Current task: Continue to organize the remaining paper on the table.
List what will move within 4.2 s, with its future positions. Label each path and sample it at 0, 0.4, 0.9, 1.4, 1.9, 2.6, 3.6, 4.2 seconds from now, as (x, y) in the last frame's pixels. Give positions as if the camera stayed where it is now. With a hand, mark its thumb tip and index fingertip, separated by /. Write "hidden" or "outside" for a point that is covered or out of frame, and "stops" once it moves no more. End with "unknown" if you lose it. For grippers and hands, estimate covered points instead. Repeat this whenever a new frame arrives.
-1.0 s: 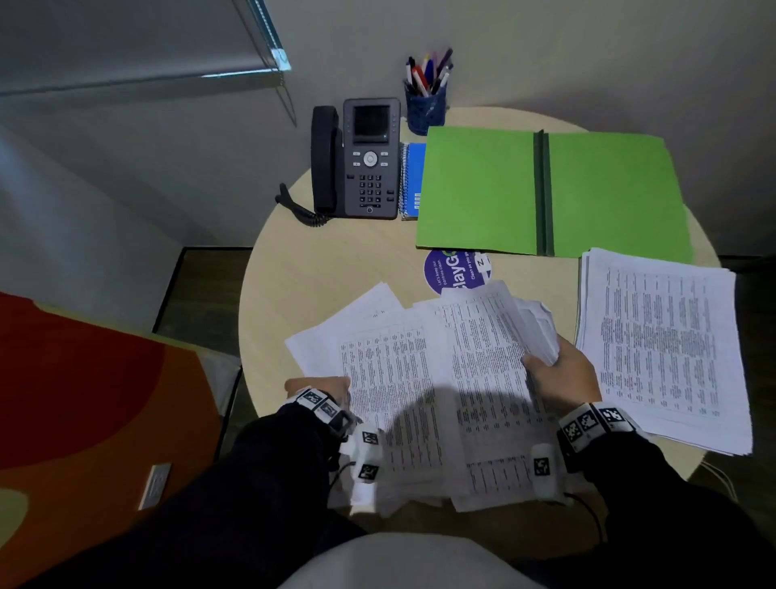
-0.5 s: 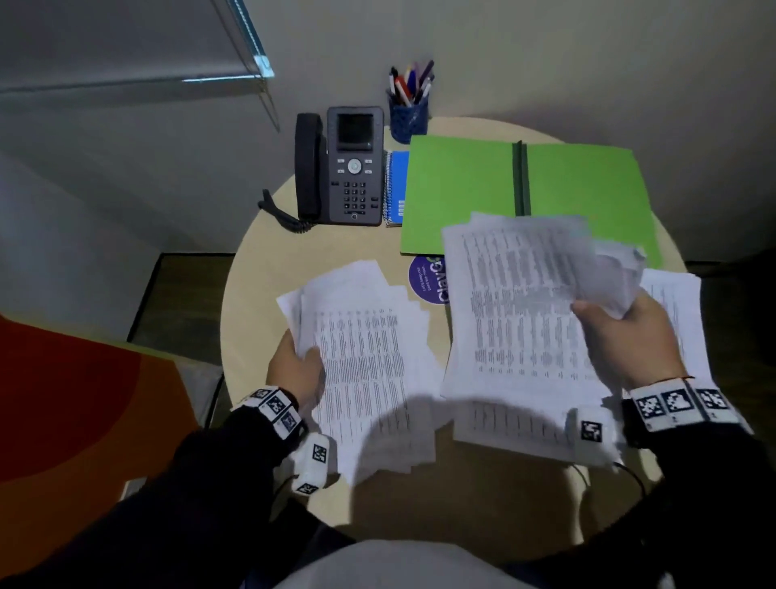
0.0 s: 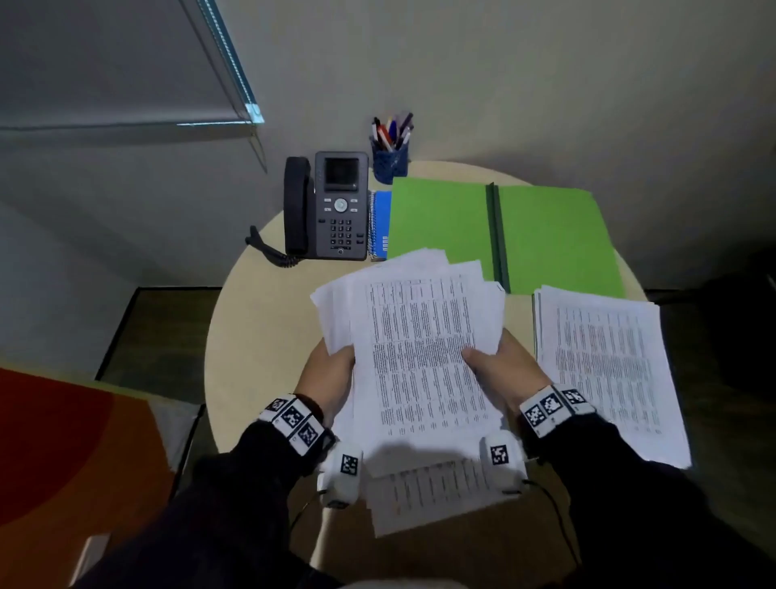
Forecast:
sheaf of printed papers: (418, 364) (414, 338) (402, 322) (414, 324) (407, 336) (407, 322) (404, 350) (406, 353)
left hand: (366, 346)/(369, 331) (368, 332)/(364, 320) (359, 340)/(345, 329) (372, 344)/(350, 314) (376, 354)/(343, 331) (351, 347)/(343, 325) (355, 373)/(344, 354) (350, 377)/(342, 360)
right hand: (461, 349)/(469, 331) (463, 338)/(463, 318) (461, 344)/(460, 321) (464, 348)/(464, 320) (459, 362)/(457, 337) (464, 357)/(462, 325) (465, 387)/(449, 359) (455, 395)/(438, 378)

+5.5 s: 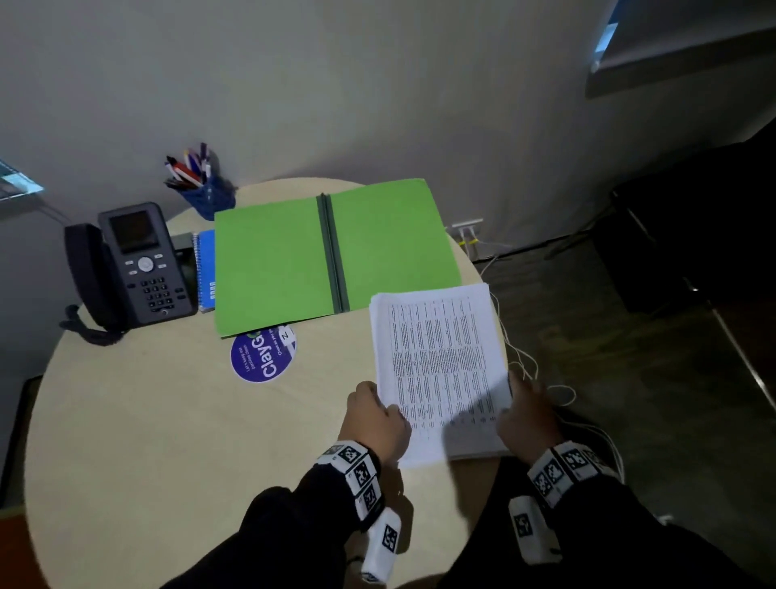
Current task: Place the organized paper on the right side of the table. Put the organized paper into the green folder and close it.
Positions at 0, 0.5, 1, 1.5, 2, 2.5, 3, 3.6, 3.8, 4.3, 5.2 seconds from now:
sheaf of printed papers: (439, 370) (446, 374) (451, 383) (453, 338) (436, 316) (329, 411) (300, 436) (297, 436) (297, 436) (297, 436) hidden
green folder: (335, 254) (335, 254) (335, 254) (332, 253) (327, 330) (250, 445) (233, 458) (233, 458) (231, 460) (195, 483) (305, 431)
left hand: (391, 403)/(379, 394) (392, 398)/(382, 397) (395, 414)/(386, 406) (323, 325)/(315, 295) (311, 420)/(304, 384) (227, 582)/(227, 532) outside/(211, 566) (105, 523)/(75, 525) (112, 516)/(93, 526) (53, 522)/(60, 521) (246, 473)/(230, 458)
right hand: (505, 418)/(507, 381) (500, 402)/(498, 374) (503, 416)/(501, 389) (495, 378)/(500, 353) (483, 356)/(480, 332) (384, 449)/(378, 417) (357, 457)/(352, 440) (344, 452)/(369, 429) (346, 449)/(371, 423) (344, 456)/(372, 423) (362, 456)/(369, 421)

